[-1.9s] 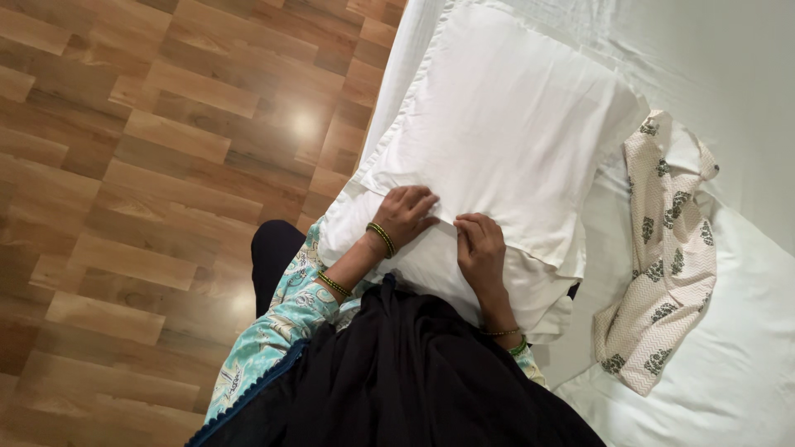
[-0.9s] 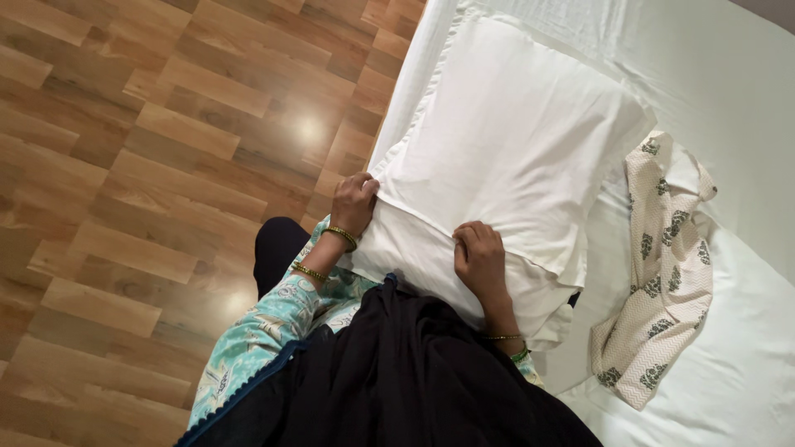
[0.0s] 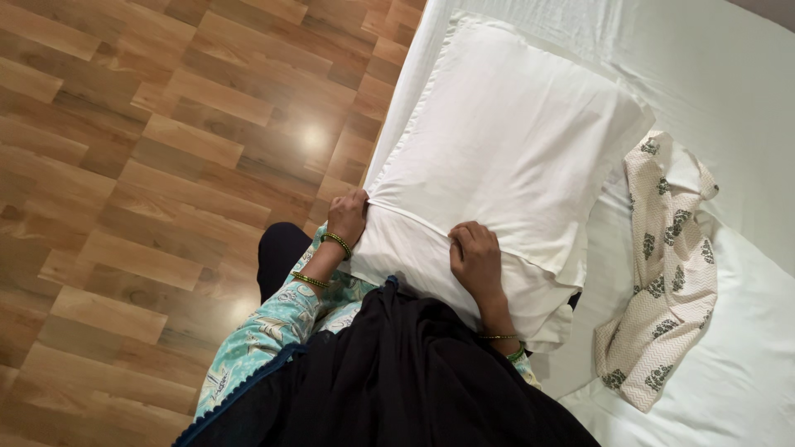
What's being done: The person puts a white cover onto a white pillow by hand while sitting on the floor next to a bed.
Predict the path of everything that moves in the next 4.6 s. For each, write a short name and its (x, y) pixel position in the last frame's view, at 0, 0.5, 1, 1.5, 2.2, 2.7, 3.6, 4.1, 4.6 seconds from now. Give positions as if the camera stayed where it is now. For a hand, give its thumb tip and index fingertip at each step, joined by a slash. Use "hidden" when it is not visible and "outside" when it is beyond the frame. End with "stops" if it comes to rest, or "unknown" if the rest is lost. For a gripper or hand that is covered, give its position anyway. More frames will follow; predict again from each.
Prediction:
left hand: (364, 202)/(365, 200) (365, 202)/(368, 199) (434, 231)/(436, 223) (430, 227)/(427, 223) (456, 239)/(462, 229) (457, 238)/(453, 233) (475, 251)/(470, 245) (472, 248)/(467, 243) (507, 271)/(502, 261)
right hand: (455, 240)/(453, 238) (456, 241)/(454, 239) (456, 240)/(454, 236) (463, 240)/(468, 230) (463, 243)/(465, 241) (486, 248)/(490, 237) (485, 256)/(487, 249) (509, 258)/(509, 254) (513, 266)/(512, 263)

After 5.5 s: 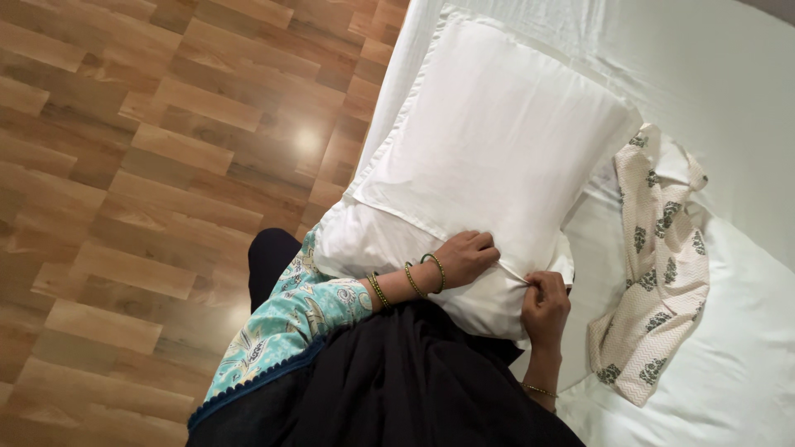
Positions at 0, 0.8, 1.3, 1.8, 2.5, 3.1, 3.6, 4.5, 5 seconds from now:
left hand: (494, 264)/(489, 259) (445, 231)/(454, 206) (393, 221)/(384, 192) (395, 205)/(385, 176) (399, 230)/(397, 199) (406, 206)/(404, 185) (436, 223)/(438, 191) (457, 155)/(451, 129) (413, 168)/(392, 145)
right hand: (536, 288)/(530, 280) (450, 235)/(467, 210) (515, 264)/(545, 248) (480, 240)/(501, 216) (487, 257)/(504, 232) (520, 238)/(535, 220) (447, 233)/(460, 208) (452, 158)/(458, 122) (506, 159)/(538, 144)

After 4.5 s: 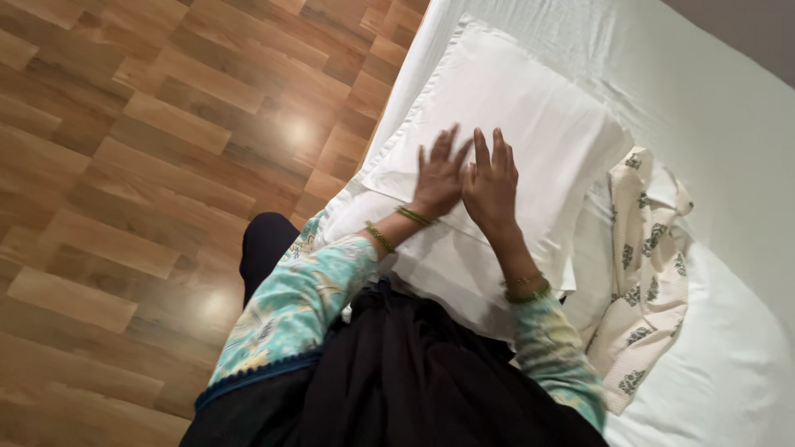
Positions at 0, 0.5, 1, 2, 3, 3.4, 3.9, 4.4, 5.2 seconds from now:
white pillow in white cover: (478, 180) (477, 175) (485, 193) (499, 269) (494, 252) (483, 249) (485, 244) (473, 247) (471, 253)
left hand: (468, 166)/(464, 139) (421, 173)/(400, 147) (407, 168)/(398, 169) (510, 185)/(505, 179) (445, 260)/(435, 215) (389, 230)/(372, 197) (479, 201)/(477, 173) (427, 149)/(416, 124) (411, 158)/(397, 145)
right hand: (466, 169)/(476, 133) (514, 174)/(546, 163) (569, 194)/(561, 203) (499, 335)/(484, 323) (529, 264)/(554, 245) (636, 291)/(652, 294) (488, 200)/(497, 178) (584, 191)/(600, 183) (560, 188)/(570, 201)

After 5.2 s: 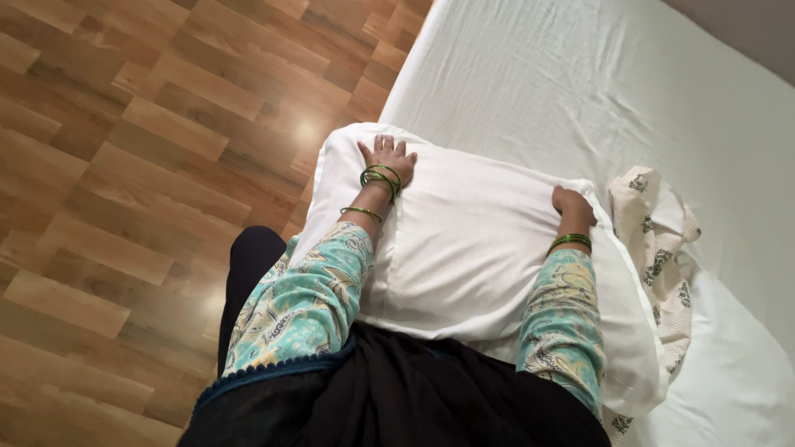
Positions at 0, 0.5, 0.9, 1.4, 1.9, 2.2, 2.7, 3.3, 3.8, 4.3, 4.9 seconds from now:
white pillow in white cover: (472, 248) (483, 246) (494, 253) (492, 250) (519, 259) (517, 261) (503, 256) (503, 255) (493, 251) (512, 249) (518, 252)
left hand: (414, 154)/(400, 142) (460, 162)/(451, 137) (531, 257)/(527, 224) (468, 225)/(459, 189) (534, 309)/(536, 272) (499, 319)/(511, 273) (448, 279)/(447, 236) (489, 332)/(512, 295) (471, 308)/(480, 264) (413, 245)/(402, 206) (441, 298)/(455, 261)
right hand: (559, 184)/(570, 198) (623, 212)/(638, 217) (565, 228)/(580, 216) (635, 272)/(640, 273) (547, 272)/(563, 258) (590, 287)/(615, 280) (655, 314)/(646, 316) (529, 274)/(549, 260) (642, 305)/(648, 302) (671, 333)/(689, 336) (489, 263)/(504, 243)

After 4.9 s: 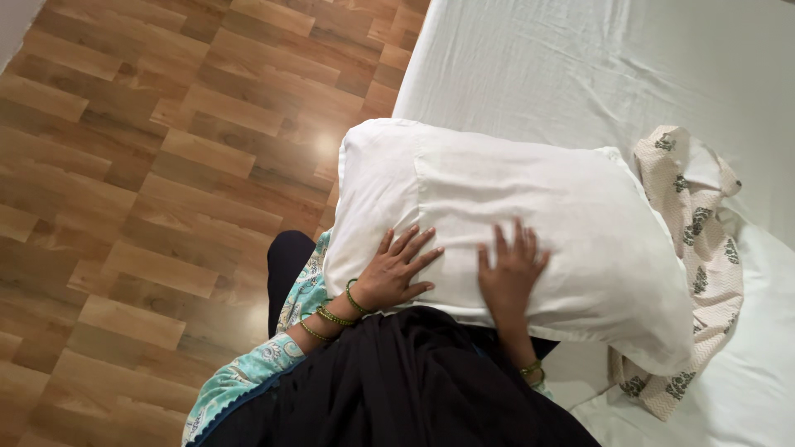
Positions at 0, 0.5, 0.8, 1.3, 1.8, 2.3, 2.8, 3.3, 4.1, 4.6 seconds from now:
white pillow in white cover: (506, 233) (499, 233) (497, 234) (510, 233) (511, 229) (513, 237) (498, 232) (482, 234) (483, 234) (487, 239)
left hand: (432, 286)/(441, 248) (426, 280)/(434, 245) (396, 244)/(392, 208) (387, 259)/(382, 225) (381, 254)/(374, 223) (344, 186)/(341, 174) (412, 173)/(411, 147) (387, 157)/(378, 135) (417, 149)/(406, 130) (391, 147)/(375, 131)
right hand: (479, 247)/(494, 226) (613, 260)/(630, 252) (648, 276)/(669, 272) (417, 250)/(427, 219) (403, 280)/(395, 254) (414, 236)/(416, 206) (394, 230)/(405, 195) (369, 263)/(371, 229) (379, 226)/(392, 191) (372, 245)/(381, 210)

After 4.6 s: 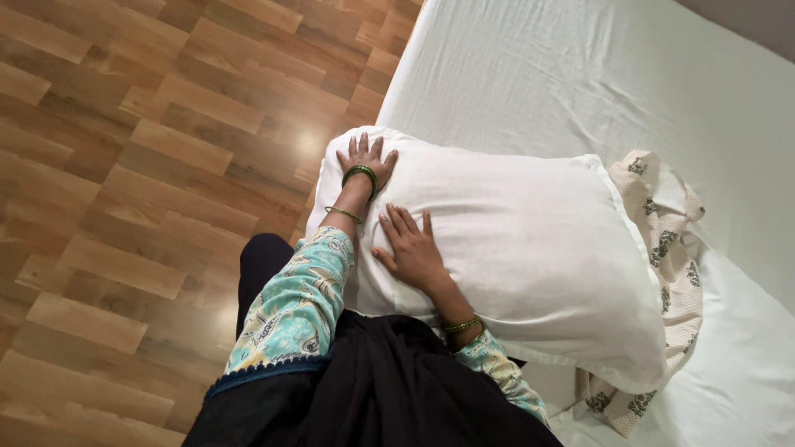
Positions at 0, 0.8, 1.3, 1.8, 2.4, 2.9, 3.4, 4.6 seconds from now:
white pillow in white cover: (487, 251) (492, 249) (492, 258) (487, 254) (494, 257) (494, 257) (496, 260) (500, 265)
left hand: (395, 153)/(379, 137) (371, 140)/(351, 124) (408, 172)/(402, 149) (382, 162)/(371, 144) (431, 165)/(424, 144) (395, 172)/(388, 151) (387, 176)/(373, 155) (424, 197)/(420, 171)
right hand: (375, 250)/(385, 215) (388, 246)/(396, 213) (373, 264)/(388, 226) (366, 292)/(363, 255) (407, 221)/(421, 191) (378, 261)/(390, 225) (360, 304)/(357, 266) (384, 275)/(400, 237)

